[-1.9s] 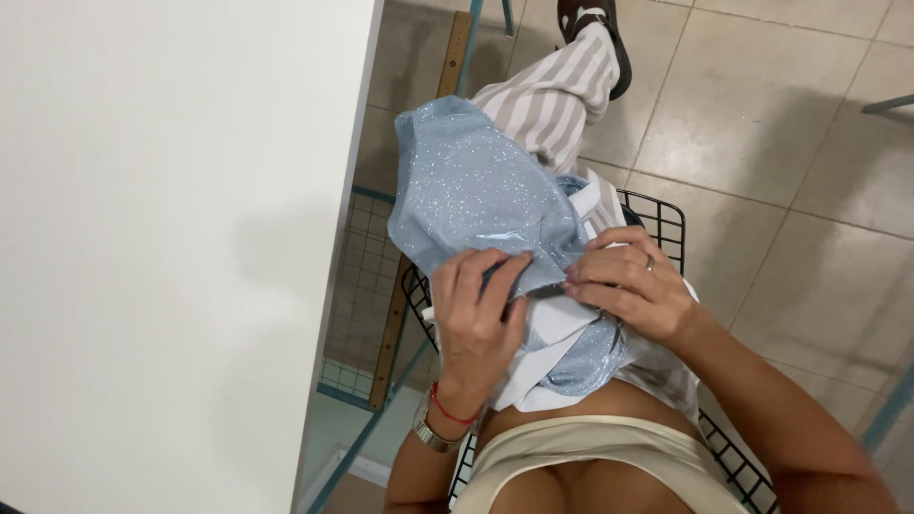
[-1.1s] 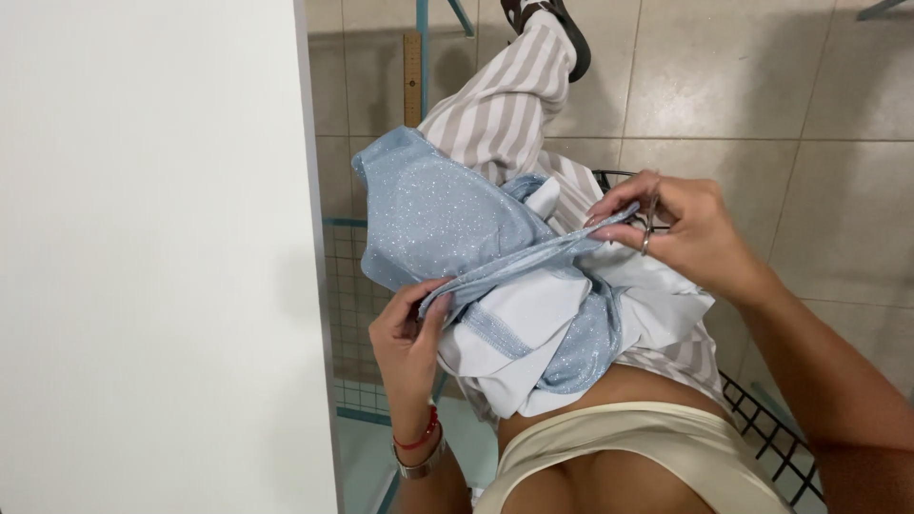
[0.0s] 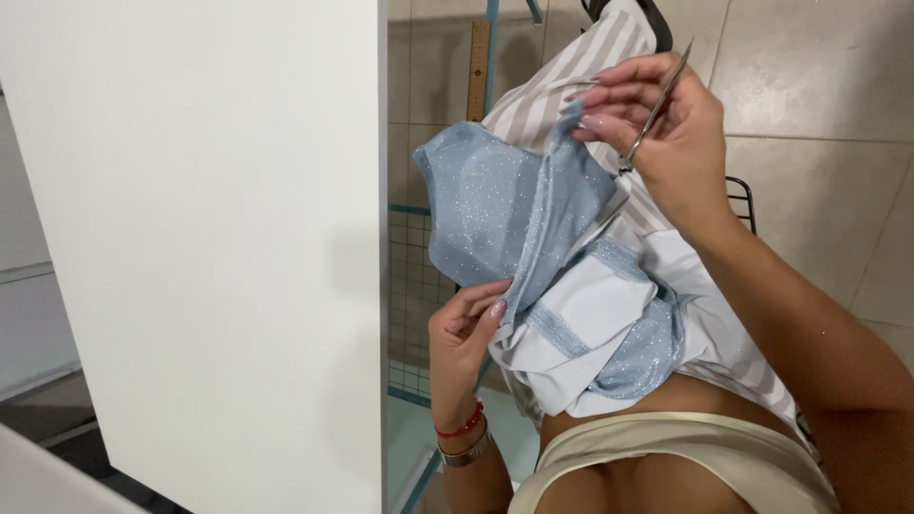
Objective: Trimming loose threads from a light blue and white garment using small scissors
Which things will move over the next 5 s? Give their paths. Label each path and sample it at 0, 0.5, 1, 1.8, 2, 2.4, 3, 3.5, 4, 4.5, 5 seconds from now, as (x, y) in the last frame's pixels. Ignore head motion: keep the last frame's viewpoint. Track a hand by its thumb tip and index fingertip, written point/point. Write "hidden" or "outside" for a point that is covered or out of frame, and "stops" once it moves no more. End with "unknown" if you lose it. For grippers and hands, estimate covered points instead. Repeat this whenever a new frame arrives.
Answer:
light blue and white garment: (536, 243) (532, 240) (530, 240) (505, 235) (504, 233) (506, 236) (509, 234) (519, 235) (517, 238) (516, 198) (509, 200)
small metal scissors: (654, 114) (563, 290) (600, 289) (575, 262) (568, 264) (583, 251) (575, 256) (681, 137) (607, 138) (674, 156) (666, 190)
left hand: (500, 304)/(508, 283) (519, 306)/(513, 274) (525, 307)/(518, 278) (544, 295)/(533, 283) (539, 292)/(537, 279) (539, 290)/(538, 277) (532, 289)/(540, 269) (520, 286)/(530, 260) (515, 287)/(524, 266) (556, 221)/(541, 191) (559, 212)/(554, 205)
right hand: (589, 120)/(607, 82) (520, 301)/(551, 279) (569, 282)/(574, 270) (537, 284)/(524, 267) (529, 293)/(511, 263) (532, 272)/(527, 247) (529, 270)/(521, 254) (624, 136)/(644, 105) (552, 158)/(561, 107) (595, 184)/(621, 123) (579, 208)/(614, 147)

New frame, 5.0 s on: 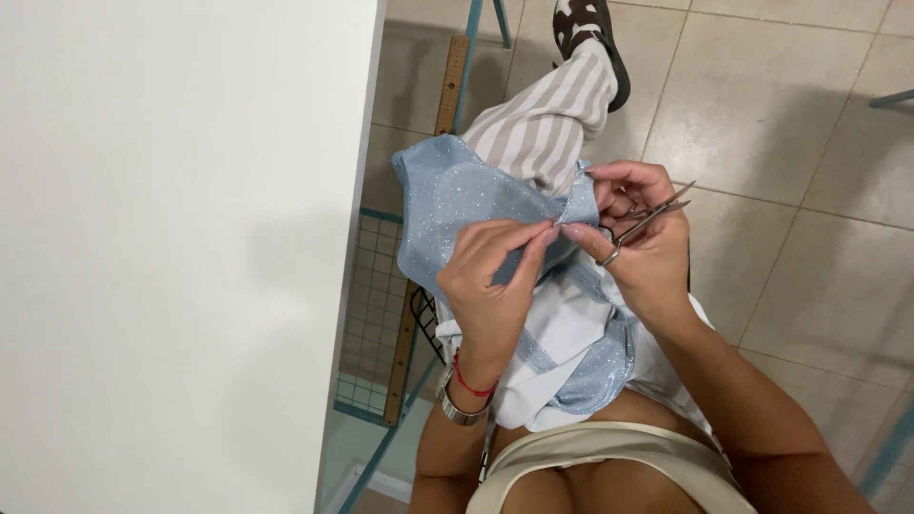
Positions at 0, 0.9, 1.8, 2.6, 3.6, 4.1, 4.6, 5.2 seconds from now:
light blue and white garment: (500, 214) (504, 215) (510, 228) (510, 237) (509, 240) stops
small metal scissors: (644, 221) (664, 229) (686, 244) (634, 274) (606, 353) (573, 330) stops
small black and white fabric tag: hidden hidden (525, 288) (531, 300) hidden hidden (509, 323) (515, 323)
left hand: (552, 231)/(550, 225) (562, 232)/(568, 233) (560, 249)/(562, 242) (558, 250)/(562, 238) (543, 264)/(544, 261) (547, 273)/(552, 267) stops
right hand: (563, 229)/(600, 176) (581, 233)/(621, 179) (607, 208)/(657, 186) (582, 249)/(604, 226) (610, 434)/(543, 367) (535, 394)/(539, 336) (539, 387)/(544, 336) (539, 376)/(548, 332)

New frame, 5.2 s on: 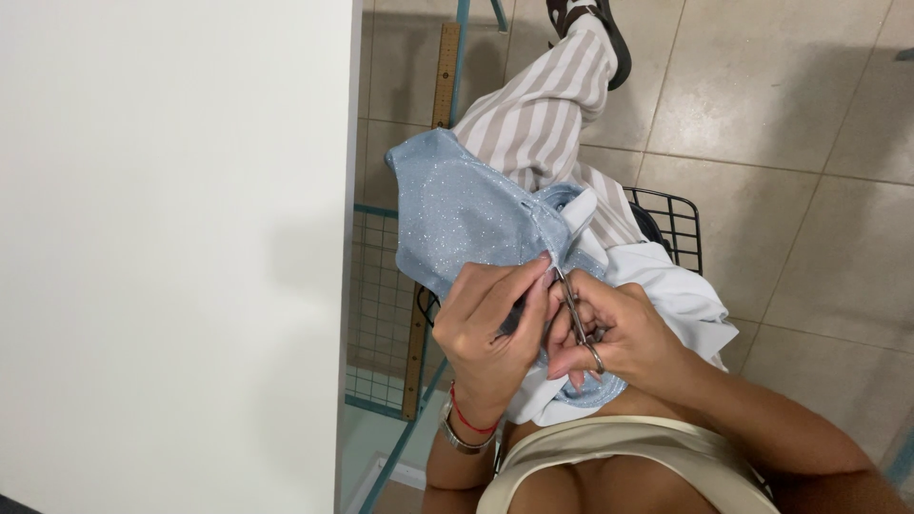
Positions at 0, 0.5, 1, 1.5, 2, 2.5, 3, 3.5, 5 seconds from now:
small metal scissors: (576, 317) (579, 317) (582, 314) (582, 311) (585, 305) (587, 304) (626, 305) (611, 296) (633, 268)
left hand: (545, 269)/(545, 262) (551, 274)/(553, 266) (567, 276)/(567, 267) (564, 274)/(568, 265) (563, 270)/(566, 259) (566, 273)/(568, 258) (551, 269)/(552, 262) (548, 271)/(554, 260) (535, 270)/(536, 274)
right hand: (542, 371)/(549, 325) (546, 366)/(553, 327) (548, 355)/(561, 326) (547, 354)/(560, 345) (552, 344)/(562, 340) (550, 334)/(558, 330) (574, 311)/(580, 304) (575, 262)/(576, 257) (572, 293)/(591, 263)

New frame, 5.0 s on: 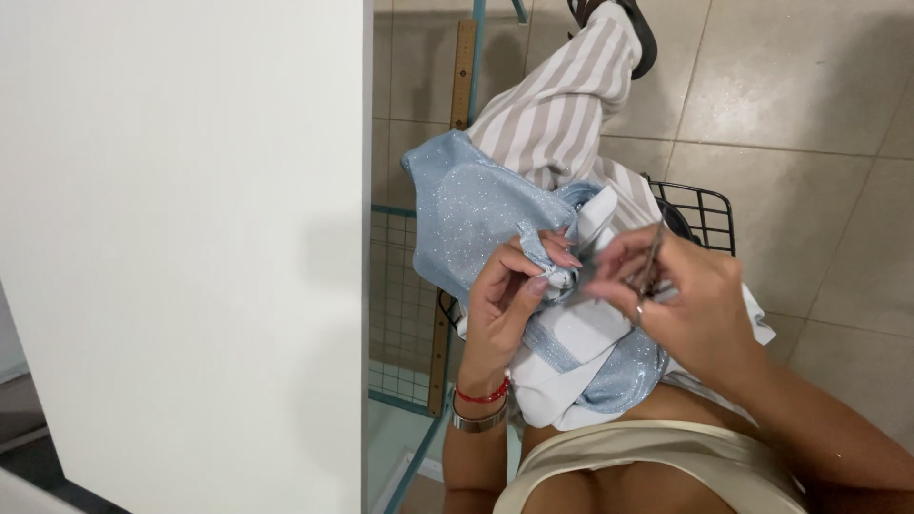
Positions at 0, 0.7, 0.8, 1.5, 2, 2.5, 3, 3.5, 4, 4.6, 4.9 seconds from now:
small metal scissors: (648, 271) (591, 332) (592, 330) (584, 323) (586, 328) (630, 288) (634, 292) (593, 343) (592, 337) stops
left hand: (542, 277)/(544, 280) (544, 289)/(544, 288) (545, 288)/(545, 288) (548, 286)/(546, 287) (549, 286)/(546, 285) (548, 285)/(552, 281) (564, 288)/(555, 280) (566, 285)/(562, 282) stops
right hand: (584, 298)/(604, 267) (570, 389)/(551, 355) (569, 387)/(549, 355) (552, 374)/(562, 364) (554, 377)/(559, 364) (570, 289)/(580, 275) (577, 284)/(590, 278) (552, 388)/(562, 361) (550, 381)/(559, 350) (554, 364)/(566, 361) (554, 362)/(572, 363)

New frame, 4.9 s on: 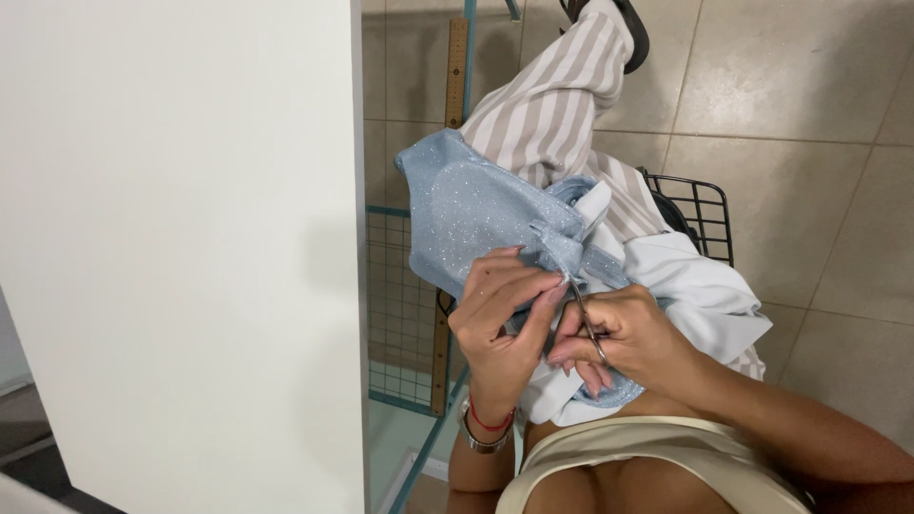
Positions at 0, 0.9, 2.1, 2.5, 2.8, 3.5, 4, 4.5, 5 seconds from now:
light blue and white garment: (504, 237) (506, 237) (507, 236) (508, 236) (507, 237) (511, 236) (515, 242) (531, 257) (531, 269)
small metal scissors: (588, 326) (593, 328) (648, 275) (654, 256) (654, 253) (637, 220) (721, 255) (762, 291) (769, 284)
left hand: (564, 281)/(562, 279) (565, 283)/(562, 283) (551, 274)/(561, 260) (541, 274)/(549, 243) (543, 276)/(548, 239) (556, 273)/(562, 263) (576, 281)/(565, 271) (530, 289)/(552, 303) (470, 355)/(493, 353)
right hand: (551, 358)/(568, 359) (554, 362)/(574, 362) (590, 268)/(598, 262) (599, 262)/(606, 253) (600, 261)/(607, 253) (598, 221)/(580, 204) (658, 269)/(649, 265) (757, 279)/(704, 302) (718, 283)/(712, 301)

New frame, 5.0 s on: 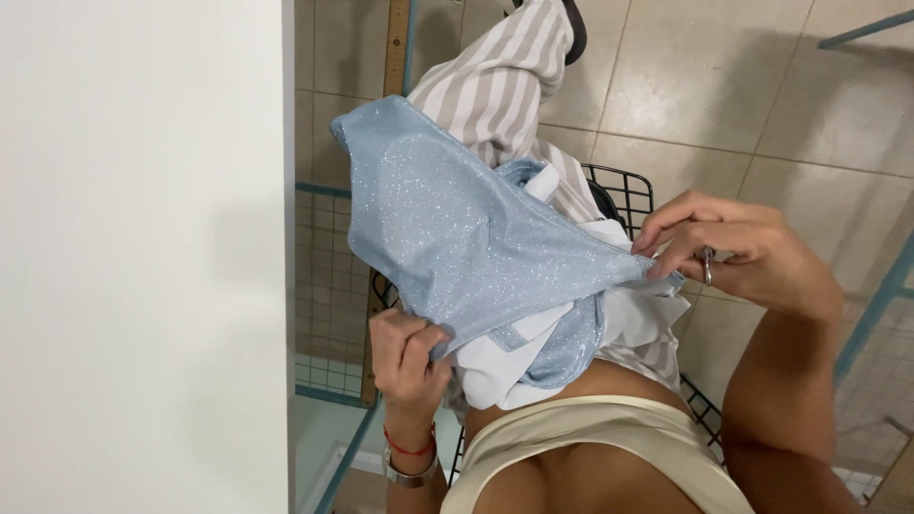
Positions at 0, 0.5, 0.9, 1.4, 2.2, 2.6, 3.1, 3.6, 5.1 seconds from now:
light blue and white garment: (478, 250) (484, 249) (455, 238) (456, 242) (452, 244) (452, 244) (452, 244) (452, 244) (430, 226)
small metal scissors: (707, 263) (698, 281) (539, 315) (539, 243) (533, 396) (474, 436) (151, 330) (172, 293) (147, 309)
small black and white fabric tag: hidden hidden (473, 325) hidden hidden hidden hidden hidden (151, 351)
left hand: (416, 339)/(442, 336) (463, 358)/(452, 351) (546, 321)/(488, 241) (414, 270)/(451, 229) (454, 369)/(450, 326) (500, 353)/(499, 350) (181, 304)/(173, 295) (165, 282)/(178, 295) (404, 263)/(404, 266)
right hand: (661, 263)/(657, 279) (660, 276)/(649, 286) (505, 311)/(481, 276) (500, 236)/(501, 210) (517, 357)/(491, 254) (488, 360)/(429, 334) (507, 421)/(469, 391) (560, 336)/(532, 310) (447, 260)/(431, 239)

